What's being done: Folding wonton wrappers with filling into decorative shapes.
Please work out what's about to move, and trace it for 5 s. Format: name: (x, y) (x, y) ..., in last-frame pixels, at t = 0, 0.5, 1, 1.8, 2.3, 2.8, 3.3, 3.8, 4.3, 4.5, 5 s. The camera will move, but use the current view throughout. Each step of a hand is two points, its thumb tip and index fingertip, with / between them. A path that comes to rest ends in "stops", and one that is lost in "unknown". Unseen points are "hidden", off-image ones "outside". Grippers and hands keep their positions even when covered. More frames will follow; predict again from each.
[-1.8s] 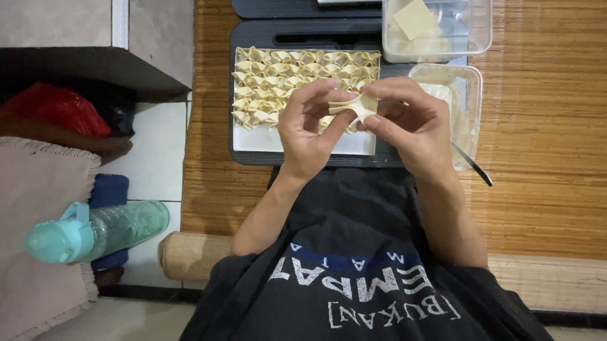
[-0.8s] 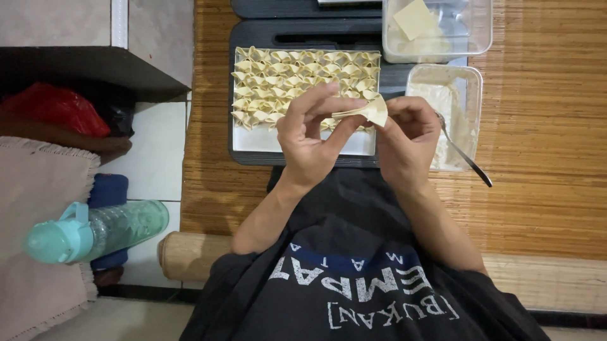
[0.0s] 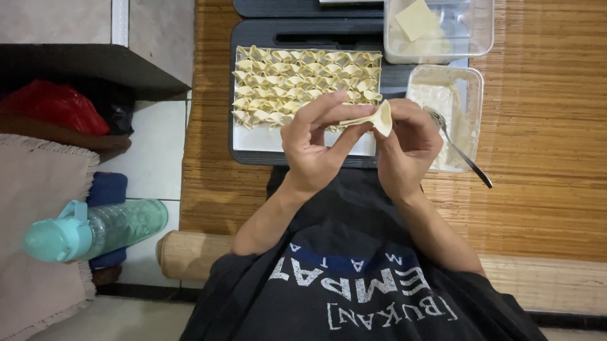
filled yellow wonton wrapper: (376, 117) (374, 116) (373, 106) (373, 93) (369, 91) (370, 94) (372, 93) (369, 95) (361, 101) (359, 103) (363, 98)
left hand: (373, 127)/(344, 89) (372, 124)/(342, 91) (370, 124)/(360, 97) (367, 119)/(367, 111) (363, 114)/(364, 104) (354, 109)/(353, 94) (342, 102)/(343, 88) (381, 133)/(340, 60) (373, 121)/(341, 75) (370, 112)/(344, 78) (367, 107)/(351, 74)
right hand: (375, 124)/(385, 107) (375, 126)/(388, 108) (381, 101)/(391, 91) (379, 106)/(391, 77) (367, 121)/(384, 74) (379, 106)/(395, 71) (395, 102)/(407, 75) (396, 96)/(400, 77) (393, 105)/(396, 81) (363, 118)/(392, 71) (374, 102)/(389, 77)

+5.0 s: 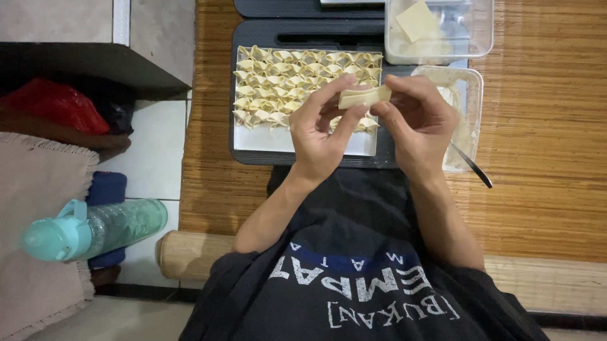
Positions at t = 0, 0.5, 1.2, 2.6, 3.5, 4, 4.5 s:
filled yellow wonton wrapper: (364, 98) (363, 97) (363, 99) (371, 107) (374, 111) stops
left hand: (369, 107)/(353, 73) (367, 104)/(350, 75) (365, 104)/(349, 75) (371, 115)/(347, 81) (371, 117)/(345, 83) (376, 120)/(355, 95) (376, 117)/(353, 95)
right hand: (375, 101)/(390, 77) (377, 102)/(388, 82) (396, 98)/(387, 95) (380, 114)/(384, 105) (377, 123)/(384, 106) (370, 126)/(383, 106) (369, 121)/(379, 109)

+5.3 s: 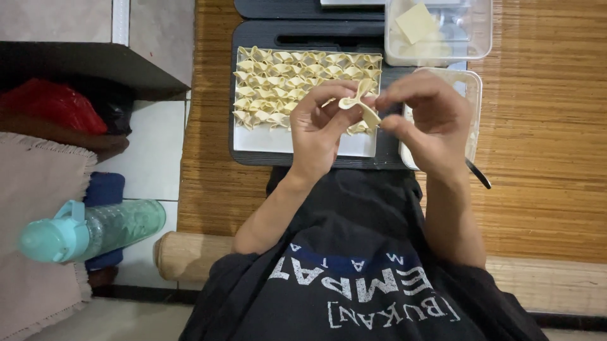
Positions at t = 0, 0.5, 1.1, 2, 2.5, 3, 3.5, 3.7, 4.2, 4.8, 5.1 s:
filled yellow wonton wrapper: (359, 102) (361, 100) (361, 107) (372, 108) (370, 112) (368, 110) (375, 102) (377, 102) (387, 100) (388, 111) (390, 114)
left hand: (356, 112)/(349, 95) (362, 101)/(354, 91) (361, 108)/(352, 100) (344, 108)/(352, 89) (356, 113)/(369, 98) (351, 109)/(365, 100) (357, 102)/(368, 92) (361, 103)/(372, 92) (374, 102)/(380, 89) (381, 113)/(383, 96) (386, 120)/(384, 103)
right hand: (380, 126)/(393, 101) (383, 110)/(391, 113) (381, 115)/(386, 108) (390, 119)/(393, 93) (380, 126)/(385, 92) (380, 125)/(384, 89) (394, 103)/(394, 95) (389, 110)/(394, 99) (393, 104)/(402, 92) (388, 113)/(396, 101) (390, 112)/(394, 103)

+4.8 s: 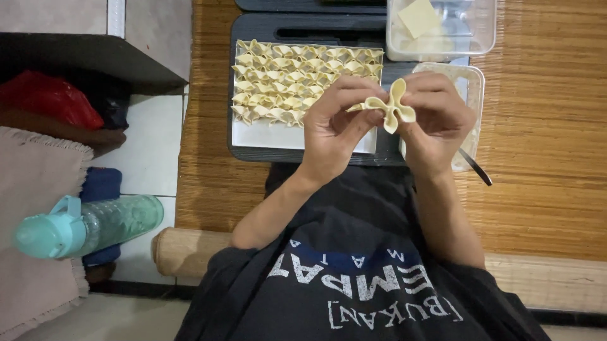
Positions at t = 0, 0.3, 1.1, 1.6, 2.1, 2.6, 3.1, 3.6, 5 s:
filled yellow wonton wrapper: (390, 107) (392, 110) (389, 122) (391, 106) (388, 117) (386, 120) (388, 109) (391, 125) (391, 126)
left hand: (383, 110)/(385, 92) (388, 117)/(385, 99) (385, 122)/(381, 111) (375, 119)/(381, 105) (385, 119)/(385, 101) (386, 122)/(384, 109) (381, 122)/(384, 107) (390, 130)/(387, 110) (387, 126)/(384, 107)
right hand: (390, 109)/(398, 98) (392, 109)/(395, 99) (382, 115)/(390, 111) (390, 109)/(397, 98) (390, 116)/(390, 108) (388, 115)/(390, 110) (384, 118)/(394, 109) (390, 124)/(395, 114) (391, 126)/(393, 116)

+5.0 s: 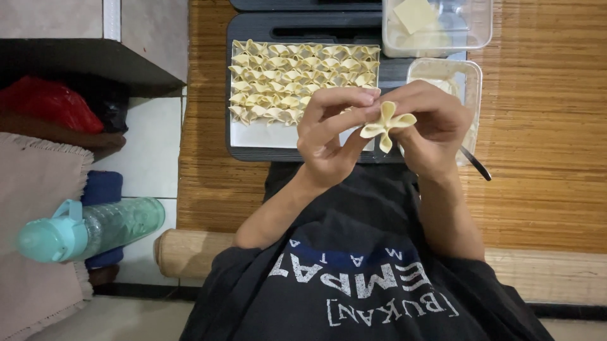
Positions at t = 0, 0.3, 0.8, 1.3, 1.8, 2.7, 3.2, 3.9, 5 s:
filled yellow wonton wrapper: (387, 125) (385, 128) (381, 122) (388, 112) (383, 125) (387, 112) (380, 120) (336, 108) (243, 134)
left hand: (382, 125)/(379, 106) (380, 126)/(378, 114) (375, 120)/(372, 113) (370, 125)/(364, 103) (379, 124)/(377, 113) (366, 121)/(358, 94) (377, 115)/(374, 106) (330, 113)/(332, 101) (227, 120)/(230, 112)
right hand: (387, 125)/(389, 115) (387, 125)/(386, 119) (385, 121)/(391, 102) (384, 114)/(393, 106) (380, 122)/(384, 116) (385, 117)/(396, 111) (379, 115)/(382, 109) (350, 118)/(349, 95) (256, 134)/(253, 129)

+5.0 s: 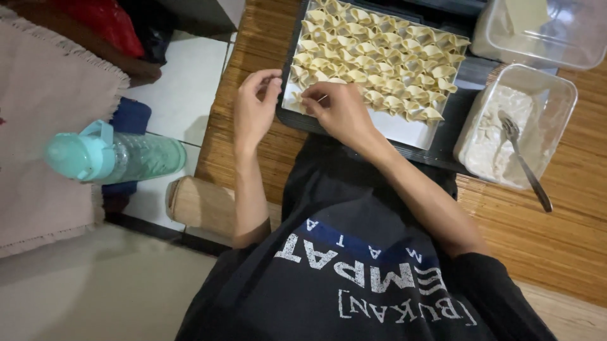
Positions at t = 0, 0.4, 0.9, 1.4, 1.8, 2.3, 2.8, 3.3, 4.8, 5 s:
square yellow wonton wrapper: (526, 13) (526, 13) (526, 13) (526, 13) (526, 13) (526, 13) (526, 13) (526, 13) outside (555, 15)
left hand: (277, 81)/(281, 74) (279, 84)/(283, 75) (290, 93)/(291, 80) (292, 83)/(292, 70) (291, 84)/(289, 72) (291, 90)/(293, 78) (292, 92)/(292, 73) (291, 73)/(295, 64) (350, 91)/(359, 77) (406, 99)/(422, 74)
right hand: (306, 104)/(303, 98) (302, 96)/(298, 91) (304, 96)/(300, 90) (306, 92)/(301, 86) (319, 99)/(318, 92) (368, 113)/(370, 107) (457, 112)/(461, 100) (526, 35)/(542, 24) (578, 4)/(571, 4) (547, 46)/(544, 52)

